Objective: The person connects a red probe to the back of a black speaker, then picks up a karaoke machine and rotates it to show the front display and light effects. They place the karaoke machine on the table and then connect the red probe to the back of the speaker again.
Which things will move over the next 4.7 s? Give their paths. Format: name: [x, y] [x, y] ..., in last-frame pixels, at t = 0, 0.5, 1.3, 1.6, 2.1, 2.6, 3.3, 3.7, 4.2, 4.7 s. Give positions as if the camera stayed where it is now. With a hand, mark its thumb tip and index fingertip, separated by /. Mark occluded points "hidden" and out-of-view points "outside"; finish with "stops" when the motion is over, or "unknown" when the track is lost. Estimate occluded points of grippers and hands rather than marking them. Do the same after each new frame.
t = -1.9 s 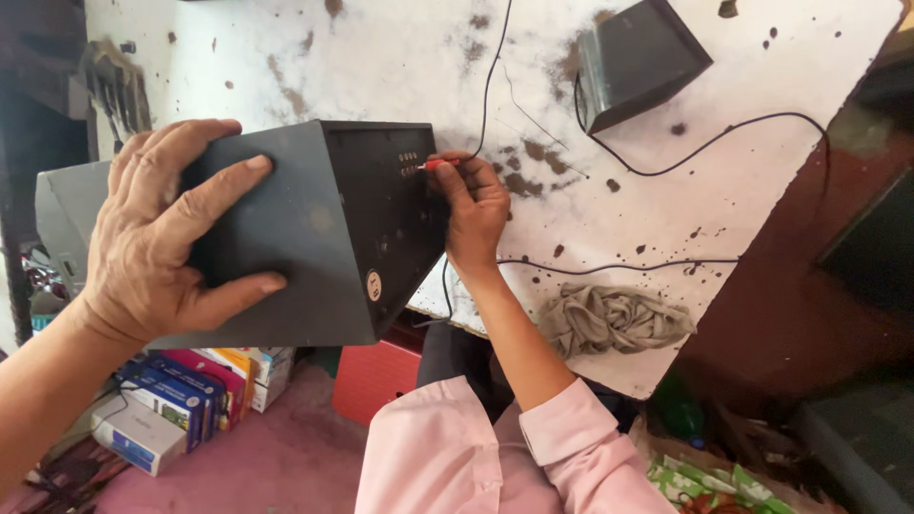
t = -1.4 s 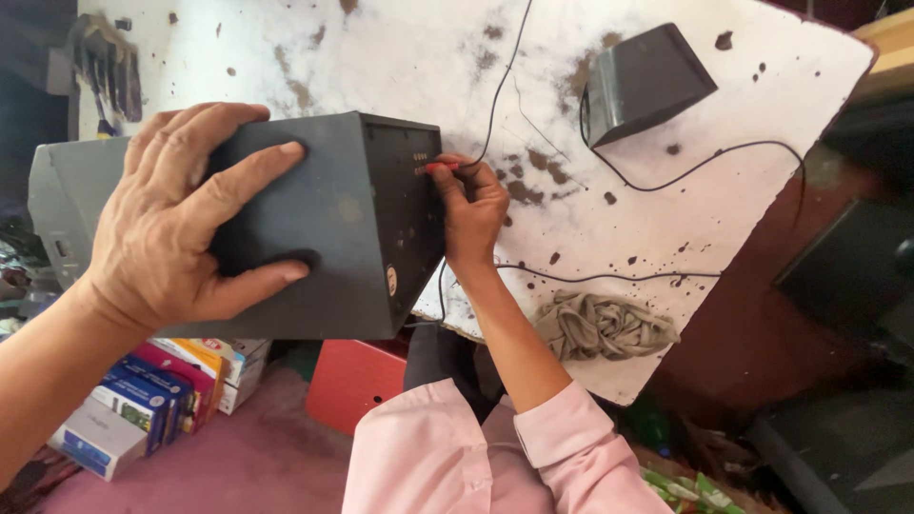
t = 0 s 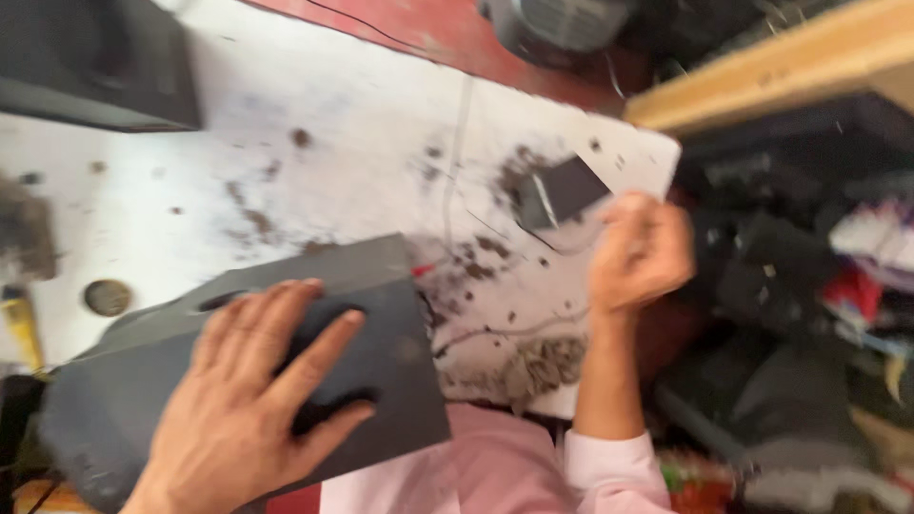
black speaker unit with front display and lights: [250, 378] [323, 363] [309, 395] [309, 390] [302, 390] [295, 400] [268, 407] [261, 393] [256, 340] [263, 366]
cable with black plug: [441, 350] [442, 352] [432, 269] [407, 250] [411, 244] [397, 251] [424, 276] stops
left hand: [360, 406]/[345, 308] [322, 404]/[307, 314] [352, 395]/[333, 311] [344, 395]/[328, 312] [347, 390]/[329, 306] [353, 392]/[336, 310] [353, 389]/[333, 309] [359, 392]/[335, 303] [168, 447]/[77, 347] [168, 387]/[66, 354]
right hand: [634, 199]/[623, 200] [524, 327]/[526, 319] [442, 279]/[445, 269] [417, 259]/[418, 250] [409, 254]/[405, 246] [406, 252]/[402, 246] [451, 280]/[448, 266] [421, 384]/[425, 348] [429, 260]/[417, 250] [407, 227]/[402, 241]

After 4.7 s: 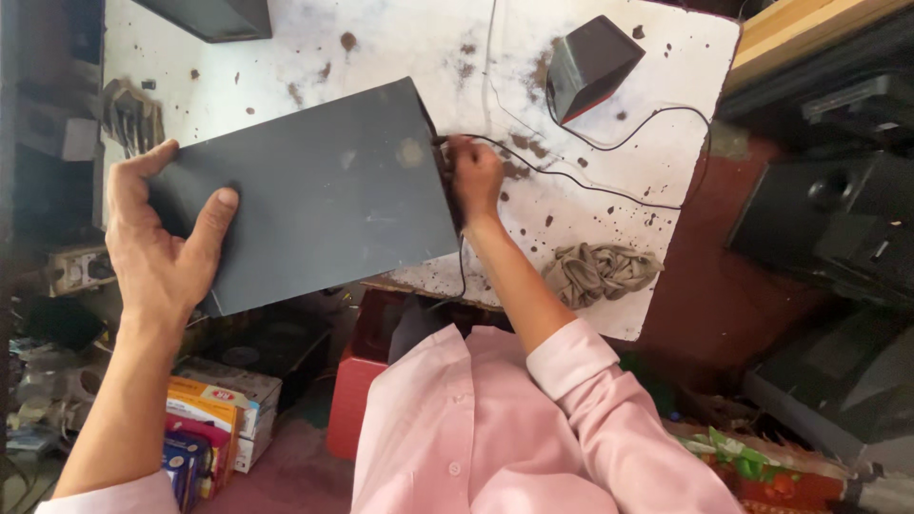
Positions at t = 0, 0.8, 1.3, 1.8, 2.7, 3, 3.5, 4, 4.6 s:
black speaker unit with front display and lights: [307, 197] [308, 201] [308, 200] [306, 200] [300, 200] [304, 198] [298, 200] [301, 199] [370, 149]
left hand: [233, 189]/[165, 149] [227, 189]/[161, 156] [223, 188]/[163, 151] [224, 187]/[160, 151] [222, 181]/[160, 145] [227, 180]/[164, 144] [228, 181]/[164, 146] [227, 181]/[166, 144] [229, 157]/[171, 108]
right hand: [448, 131]/[445, 149] [445, 144]/[441, 155] [436, 152]/[433, 158] [444, 147]/[438, 160] [461, 147]/[438, 157] [475, 144]/[445, 155] [465, 140]/[443, 153] [469, 138]/[452, 147] [510, 149]/[494, 142]

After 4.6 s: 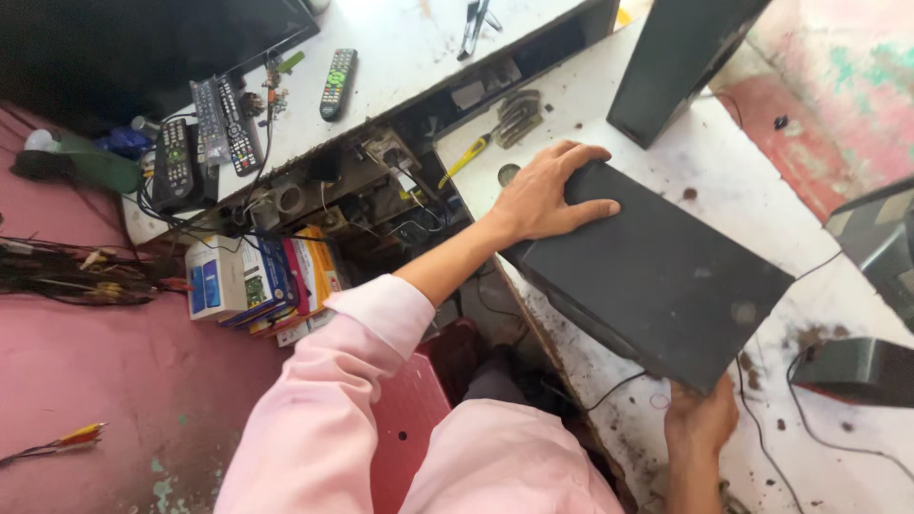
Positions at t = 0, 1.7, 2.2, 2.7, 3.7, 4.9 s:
black speaker unit with front display and lights: [650, 274] [650, 264] [682, 345] [671, 349] [690, 369] [714, 366]
left hand: [614, 209]/[609, 157] [531, 227]/[545, 229] [577, 384]/[606, 298] [580, 413]/[613, 343] [589, 409]/[613, 298] [648, 403]/[644, 285]

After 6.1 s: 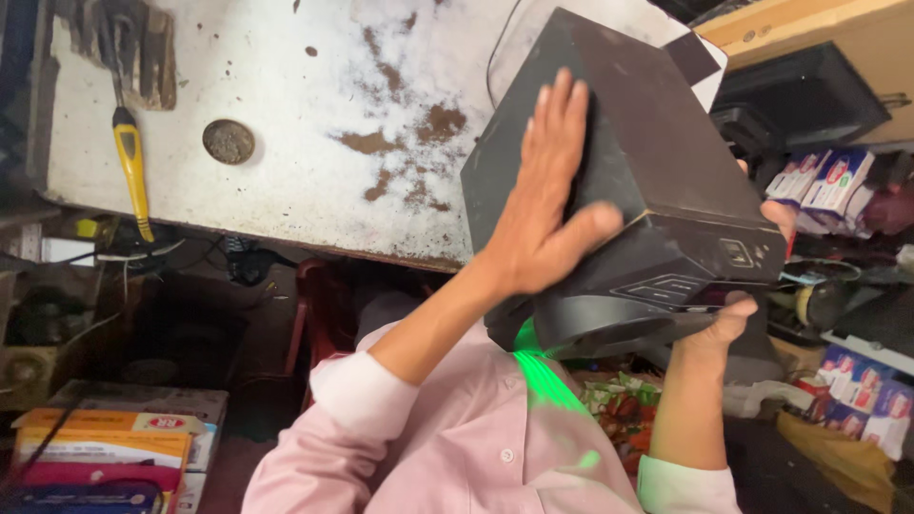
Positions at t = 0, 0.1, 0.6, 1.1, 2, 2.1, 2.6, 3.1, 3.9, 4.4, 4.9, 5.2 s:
black speaker unit with front display and lights: [621, 193] [626, 193] [649, 204] [642, 189] [598, 180] [606, 180] [552, 181] [603, 193] [556, 182] stops
left hand: [617, 219]/[570, 103] [615, 184]/[582, 85] [591, 165]/[577, 77] [658, 187]/[587, 81] [610, 160]/[559, 74] [626, 157]/[568, 67] [492, 133]/[444, 96] [595, 131]/[565, 62] [559, 99]/[543, 61] [566, 110]/[543, 62] [579, 112]/[546, 58] [568, 108]/[539, 59]
right hand: [749, 304]/[765, 205] [746, 303]/[762, 207] [732, 292]/[756, 187] [715, 245]/[693, 194] [641, 185]/[623, 139] [645, 188]/[629, 138] [628, 189]/[619, 137] [644, 188]/[636, 135] [614, 181]/[589, 149] [602, 176]/[574, 157] [611, 170]/[580, 146] [613, 169]/[583, 146]

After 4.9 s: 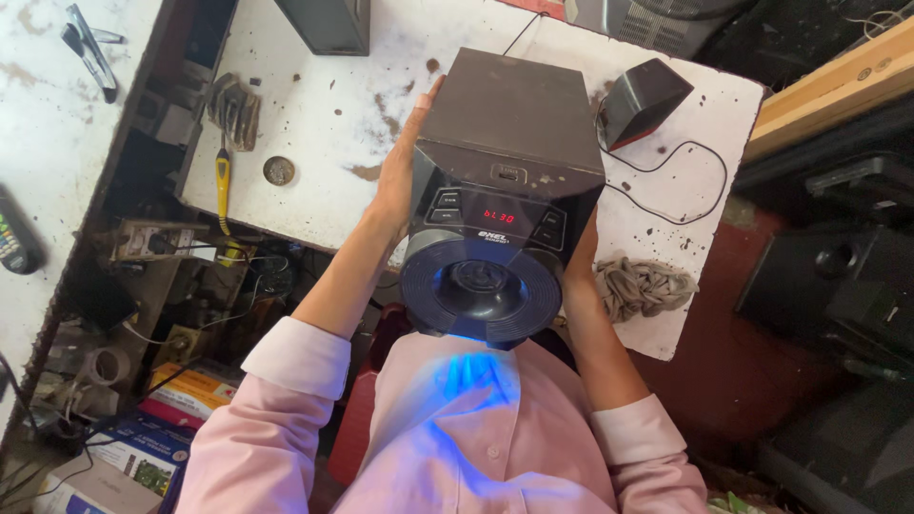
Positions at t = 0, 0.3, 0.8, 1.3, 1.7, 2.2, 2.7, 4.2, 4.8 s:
black speaker unit with front display and lights: [503, 193] [506, 193] [505, 189] [506, 186] [507, 188] [504, 183] [506, 184] [511, 180] [512, 170]
left hand: [421, 100]/[442, 78] [420, 100]/[441, 80] [451, 177]/[447, 87] [480, 172]/[459, 76] [484, 171]/[463, 79] [435, 134]/[458, 79] [430, 138]/[463, 85] [433, 136]/[467, 81] [433, 123]/[472, 76]
right hand: [597, 193]/[570, 174] [597, 192]/[571, 174] [595, 172]/[578, 148] [578, 177]/[572, 114] [579, 193]/[578, 125] [574, 203]/[577, 145] [573, 207]/[580, 156] [583, 210]/[588, 153] [666, 189]/[604, 143]

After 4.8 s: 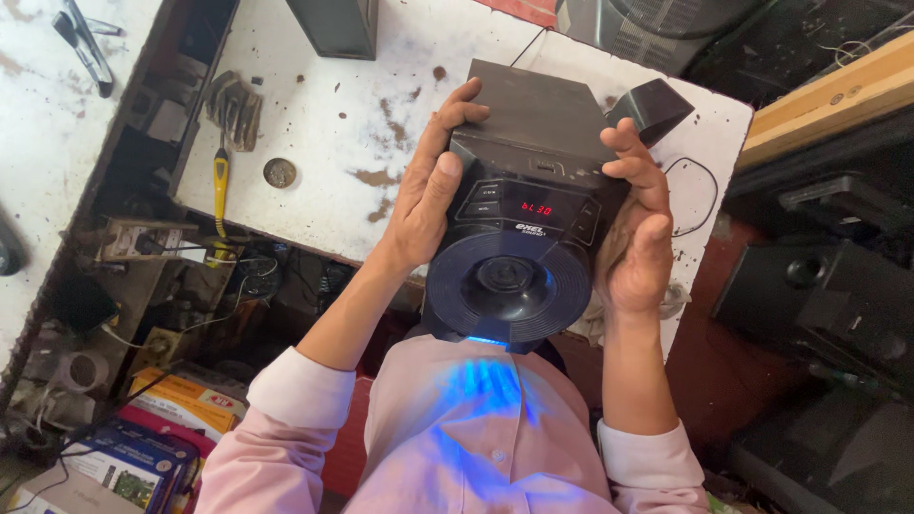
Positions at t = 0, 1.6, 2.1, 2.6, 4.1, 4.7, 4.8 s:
black speaker unit with front display and lights: [521, 204] [518, 242] [532, 209] [534, 190] [528, 179] [527, 189] [526, 191]
left hand: [449, 159]/[484, 111] [463, 250]/[438, 182] [486, 170]/[475, 178] [509, 167]/[496, 153] [500, 188]/[452, 113] stops
right hand: [666, 230]/[607, 180] [621, 211]/[614, 163] unknown

